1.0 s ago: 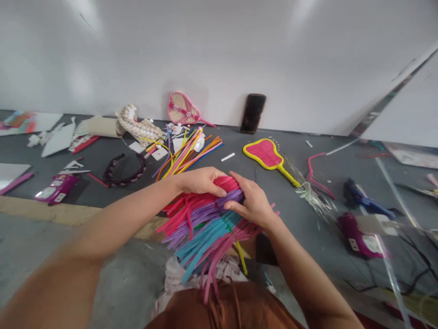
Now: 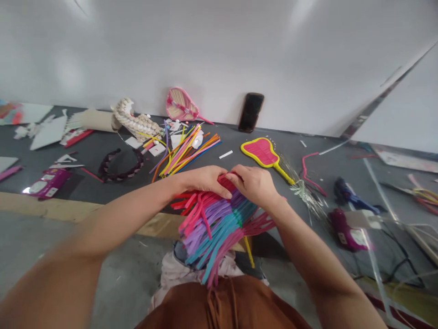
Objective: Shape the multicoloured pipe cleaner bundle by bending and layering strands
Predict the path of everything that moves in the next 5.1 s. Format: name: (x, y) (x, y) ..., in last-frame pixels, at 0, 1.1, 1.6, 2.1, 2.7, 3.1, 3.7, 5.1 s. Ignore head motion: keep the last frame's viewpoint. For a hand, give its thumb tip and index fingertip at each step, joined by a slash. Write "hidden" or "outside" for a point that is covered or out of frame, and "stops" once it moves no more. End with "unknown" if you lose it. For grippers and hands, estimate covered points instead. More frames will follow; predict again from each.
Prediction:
multicoloured pipe cleaner bundle with yellow stem: (223, 215) (240, 197) (213, 200) (221, 217) (214, 212) (212, 207) stops
left hand: (228, 201)/(229, 188) (220, 185)/(221, 176) (197, 245)/(204, 234) (208, 242)/(218, 233) (216, 247)/(212, 205) (225, 265)/(226, 222) (220, 270)/(225, 223) (222, 229)/(220, 220)
right hand: (228, 174)/(231, 175) (253, 157)/(256, 163) (252, 226)/(240, 228) (269, 243)/(259, 235) (221, 251)/(224, 215) (219, 247)/(221, 219) (236, 211)/(230, 208) (239, 221)/(229, 212)

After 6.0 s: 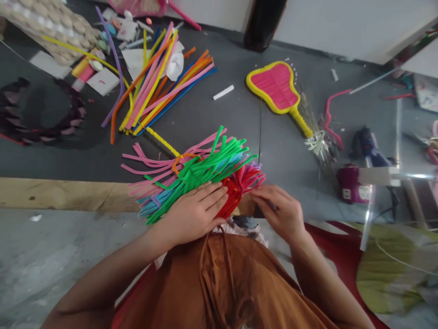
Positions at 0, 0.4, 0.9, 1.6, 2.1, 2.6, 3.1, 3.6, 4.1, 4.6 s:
multicoloured pipe cleaner bundle with yellow stem: (204, 176) (205, 176) (204, 177) (203, 177) (207, 175) (205, 181) (200, 181) (213, 192) (210, 190) (213, 184)
left hand: (226, 219)/(228, 197) (227, 221)/(228, 196) (216, 209)/(229, 199) (216, 209)/(228, 199) (238, 217)/(238, 189) (233, 219)/(236, 192) (237, 232)/(238, 191) (215, 179)/(224, 173) (218, 170)/(216, 175) (210, 176)/(212, 177)
right hand: (254, 197)/(247, 194) (240, 200)/(233, 202) (248, 185)/(236, 183) (250, 185)/(248, 185) (255, 171)/(253, 169) (241, 180)/(231, 184) (225, 163)/(229, 167) (229, 168)/(231, 169) (227, 193)/(212, 179) (231, 195)/(219, 183)

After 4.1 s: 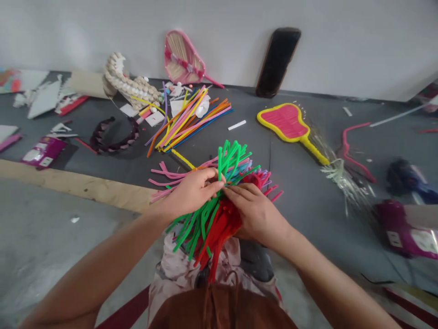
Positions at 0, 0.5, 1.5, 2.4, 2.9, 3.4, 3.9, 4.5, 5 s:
multicoloured pipe cleaner bundle with yellow stem: (216, 201) (219, 196) (216, 196) (213, 194) (216, 193) (216, 190) (218, 188) (211, 192) (214, 193)
left hand: (224, 182)/(222, 187) (217, 188)/(219, 190) unknown
right hand: (232, 207)/(219, 191) (235, 210)/(225, 195) (236, 177)/(229, 182) (234, 178)/(227, 179) (245, 168)/(243, 175) (249, 168)/(248, 173) (252, 163)/(252, 167) (239, 181)/(237, 183) (247, 191)/(243, 187)

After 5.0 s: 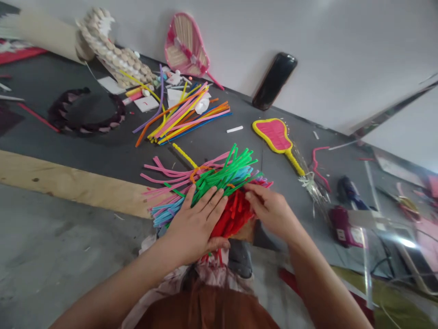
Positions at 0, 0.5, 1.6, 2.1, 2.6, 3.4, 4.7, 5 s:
multicoloured pipe cleaner bundle with yellow stem: (214, 194) (213, 194) (224, 195) (222, 198) (216, 198) (215, 196) (220, 195) (219, 199)
left hand: (233, 244)/(228, 199) (233, 244)/(227, 202) (235, 181)/(235, 185) (221, 190)/(216, 199) (222, 193)/(217, 199) (236, 224)/(233, 193) (226, 214)/(231, 198) (230, 235)/(218, 191)
right hand: (249, 194)/(242, 190) (249, 188)/(244, 183) (246, 198)/(236, 197) (251, 192)/(238, 190) (239, 185)/(226, 189) (247, 180)/(238, 177) (272, 169)/(266, 164) (226, 228)/(225, 197)

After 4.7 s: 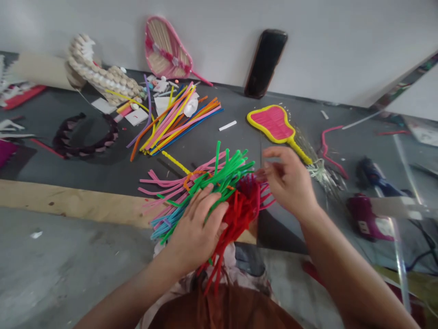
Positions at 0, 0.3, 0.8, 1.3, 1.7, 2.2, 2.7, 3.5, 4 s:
multicoloured pipe cleaner bundle with yellow stem: (214, 199) (214, 204) (209, 202) (210, 203) (210, 203) (210, 200) (214, 199) (226, 204) (206, 207)
left hand: (222, 219)/(225, 201) (228, 240)/(213, 195) (230, 243)/(215, 194) (232, 244)/(225, 199) (234, 248)/(223, 197) (230, 252)/(223, 197) (222, 239)/(210, 191) (226, 254)/(224, 192) (187, 199)/(192, 174)
right hand: (265, 166)/(259, 161) (222, 234)/(220, 201) (258, 182)/(243, 184) (235, 183)/(233, 186) (231, 197)/(223, 189) (260, 202)/(249, 180) (209, 246)/(214, 199) (259, 211)/(250, 188) (223, 187)/(221, 177)

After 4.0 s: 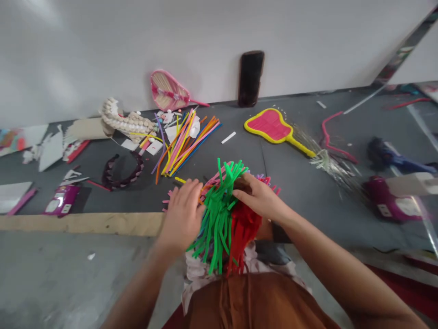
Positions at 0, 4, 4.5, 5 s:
multicoloured pipe cleaner bundle with yellow stem: (222, 212) (231, 205) (230, 210) (233, 204)
right hand: (233, 193)/(230, 185) (226, 207)/(228, 186) (212, 216)/(210, 188) (209, 219)/(210, 189)

